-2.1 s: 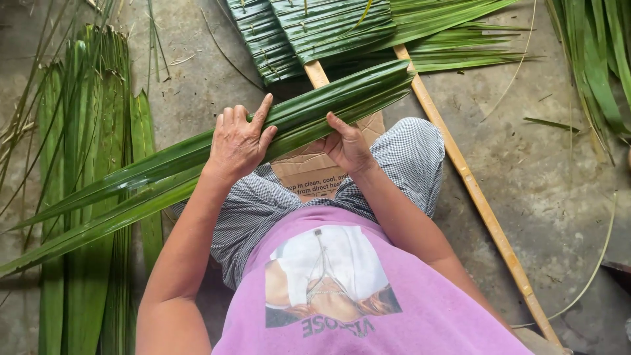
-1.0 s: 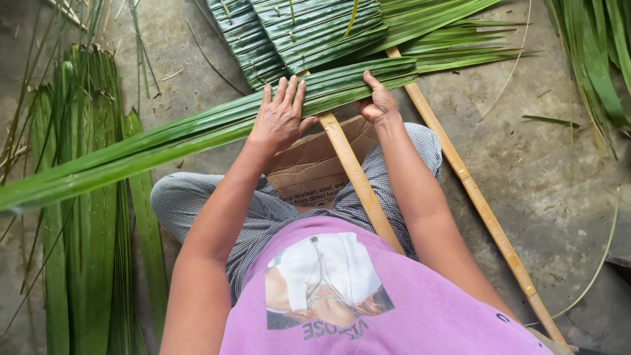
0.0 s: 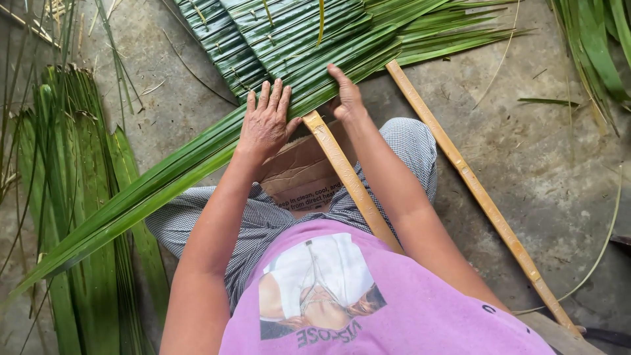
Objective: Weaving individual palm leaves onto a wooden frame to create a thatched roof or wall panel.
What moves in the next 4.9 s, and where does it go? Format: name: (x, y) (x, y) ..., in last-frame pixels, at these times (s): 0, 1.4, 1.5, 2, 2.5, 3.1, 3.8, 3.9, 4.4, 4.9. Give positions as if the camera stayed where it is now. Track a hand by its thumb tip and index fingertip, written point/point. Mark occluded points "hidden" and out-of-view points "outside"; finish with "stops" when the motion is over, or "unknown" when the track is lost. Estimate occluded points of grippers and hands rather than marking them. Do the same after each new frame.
bunch of long green palm leaves: (246, 131) (237, 133) (237, 134) (270, 129) (302, 91) (316, 79) (352, 57) (353, 50) (351, 64) (351, 67)
palm thatch panel on a bamboo slat: (309, 39) (309, 39) (309, 39) (309, 39) (293, 27) (292, 23) (287, 25) (288, 26) (290, 27) (291, 30)
left hand: (301, 119)/(285, 86) (266, 103)/(266, 108) (269, 101)/(266, 107) (294, 80)/(286, 99) (290, 80)/(285, 90) (292, 78)/(289, 83) stops
right hand: (330, 65)/(330, 69) (305, 73)/(314, 80) (303, 74)/(313, 80) (305, 74)/(315, 81) (303, 77)/(317, 88) (316, 75)/(325, 80) (341, 56)/(358, 45) (340, 55)/(361, 42) (352, 43)/(363, 64) (357, 56)/(367, 65)

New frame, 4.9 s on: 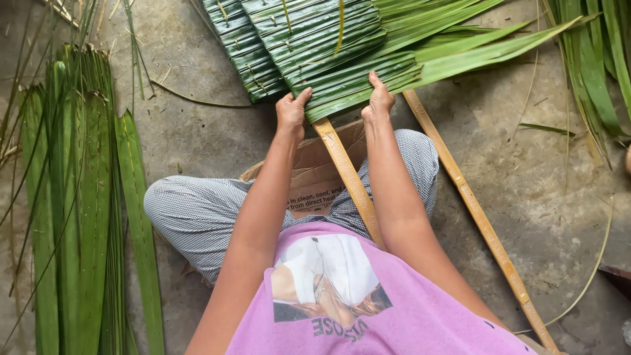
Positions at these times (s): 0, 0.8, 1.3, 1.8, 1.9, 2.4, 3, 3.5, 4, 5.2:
bunch of long green palm leaves: (367, 84) (363, 81) (361, 80) (361, 76) (360, 74) (356, 77) (358, 72) (358, 73) (358, 73) (357, 78)
left hand: (309, 88)/(306, 92) (296, 117)/(317, 116) (298, 114)/(320, 119) (294, 111)/(321, 117) (289, 111)/(321, 112) (288, 74)/(295, 80) (295, 68)/(298, 85) (273, 29)/(271, 23) (281, 3)/(282, 5) (299, 63)/(298, 64)
right hand: (372, 73)/(380, 83) (369, 67)/(379, 82) (368, 65)/(377, 78) (368, 62)/(372, 71) (372, 62)/(370, 67) (364, 60)/(364, 63) (346, 51)/(349, 72) (320, 69)/(319, 70) (319, 73)/(316, 72) (319, 77)/(320, 71)

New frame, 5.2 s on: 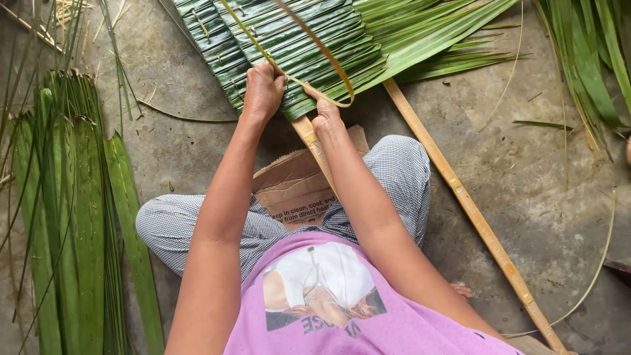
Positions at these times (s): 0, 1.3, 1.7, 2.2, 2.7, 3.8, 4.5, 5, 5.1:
bunch of long green palm leaves: (343, 87) (347, 84) (351, 85) (358, 91) stops
palm thatch panel on a bamboo slat: (300, 53) (303, 53) (302, 56) (310, 61) (304, 61) (301, 60) (303, 56) (309, 54) (309, 53)
thin yellow stitching strip: (320, 47) (282, 59) (278, 48) (375, 43) (367, 63) (372, 53) (347, 65) (258, 74) (263, 64)
left hand: (281, 79)/(281, 80) (260, 99)/(263, 97) (295, 107)/(297, 106) (264, 127)/(276, 114) (303, 124)/(303, 123) (301, 121)/(302, 118) (288, 94)/(291, 100) (216, 3)/(233, 13) (228, 3)/(240, 10)
right hand: (306, 89)/(306, 83) (310, 80)/(310, 86) (311, 82)/(314, 89) (317, 89)/(322, 97) (315, 91)/(318, 99) (311, 94)/(318, 102) (312, 95)/(324, 97) stops

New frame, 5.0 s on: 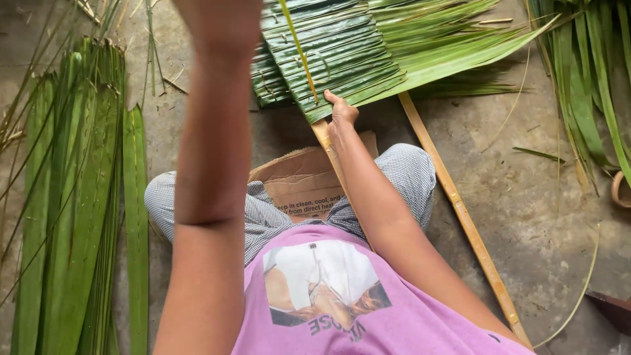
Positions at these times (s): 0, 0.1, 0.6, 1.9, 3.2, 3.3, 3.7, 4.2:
bunch of long green palm leaves: (365, 95) (368, 95) (364, 90) (365, 92) (367, 85) (365, 85) (371, 89) (381, 105)
palm thatch panel on a bamboo slat: (327, 55) (327, 54) (324, 53) (319, 52) (317, 48) (315, 48) (319, 48) (329, 66)
thin yellow stitching strip: (296, 41) (298, 38) (308, 23) (313, 24) (361, 44) (359, 42) (376, 45) (405, 44)
left hand: outside outside (304, 43)/(302, 44) (326, 93)/(326, 100) (364, 139)/(375, 145) (363, 141)/(375, 146) (383, 159)/(377, 126) (163, 176)/(158, 169)
right hand: (329, 95)/(333, 98) (329, 94)/(333, 97) (325, 94)/(328, 96) (322, 92)/(330, 102) (316, 83)/(331, 91) (318, 84)/(333, 91) (329, 81)/(327, 99) (389, 125)/(368, 125)

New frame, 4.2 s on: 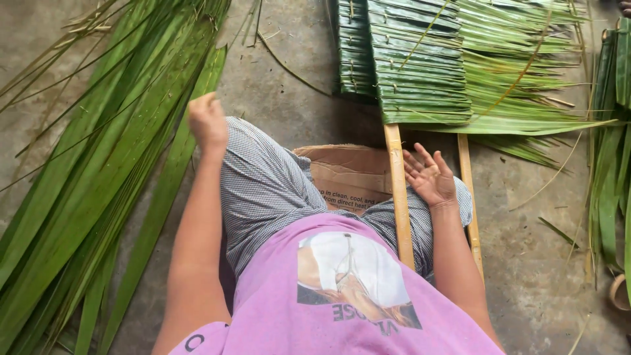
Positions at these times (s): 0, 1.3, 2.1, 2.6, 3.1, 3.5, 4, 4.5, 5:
pair of long green palm leaves: hidden hidden (145, 132) (141, 129) (143, 126) (151, 117) (199, 100) (305, 100) (348, 108)
left hand: (218, 104)/(218, 95) (182, 107)/(179, 97) (173, 113)/(156, 100) (171, 108)/(151, 98) (163, 103)/(158, 107) (152, 94)/(151, 85) (232, 99)/(234, 103) (338, 112)/(341, 111) (407, 134)/(408, 131)
right hand: (439, 147)/(417, 141) (444, 154)/(426, 146) (443, 154)/(425, 146) (446, 156)/(428, 145) (448, 156)/(429, 144) (447, 157)/(428, 145) (440, 156)/(427, 148) (432, 202)/(420, 193) (445, 156)/(437, 143)

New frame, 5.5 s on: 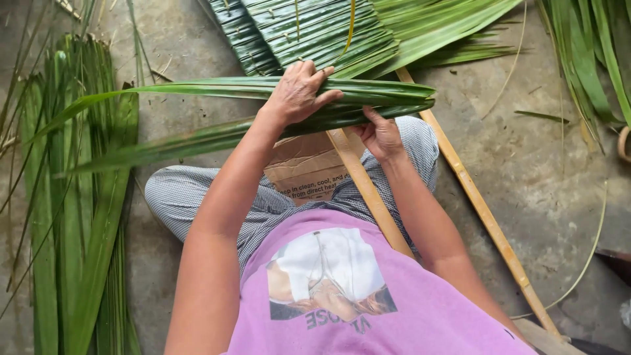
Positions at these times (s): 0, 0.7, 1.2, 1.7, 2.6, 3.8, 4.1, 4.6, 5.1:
bunch of long green palm leaves: (380, 61) (380, 61) (380, 61) (379, 37) (356, 30) stops
palm thatch panel on a bamboo slat: (323, 35) (323, 35) (325, 36) (320, 25) (310, 20) stops
pair of long green palm leaves: (256, 110) (252, 118) (246, 117) (246, 113) (230, 99) (235, 109) (235, 110) (236, 109) (235, 120)
left hand: (341, 95)/(332, 65) (337, 99)/(329, 81) (320, 111)/(309, 78) (312, 116)/(297, 73) (270, 71)/(264, 48) (277, 84)/(279, 70) (279, 84)/(280, 71) (281, 85)/(283, 71) (305, 107)/(291, 74)
right hand: (366, 109)/(363, 99) (357, 106)/(355, 109) (338, 144)/(343, 149) (339, 134)/(342, 137) (333, 83)/(322, 97) (335, 70)/(335, 79) (335, 71)/(335, 78) (337, 67)/(339, 77) (344, 62)/(349, 66)

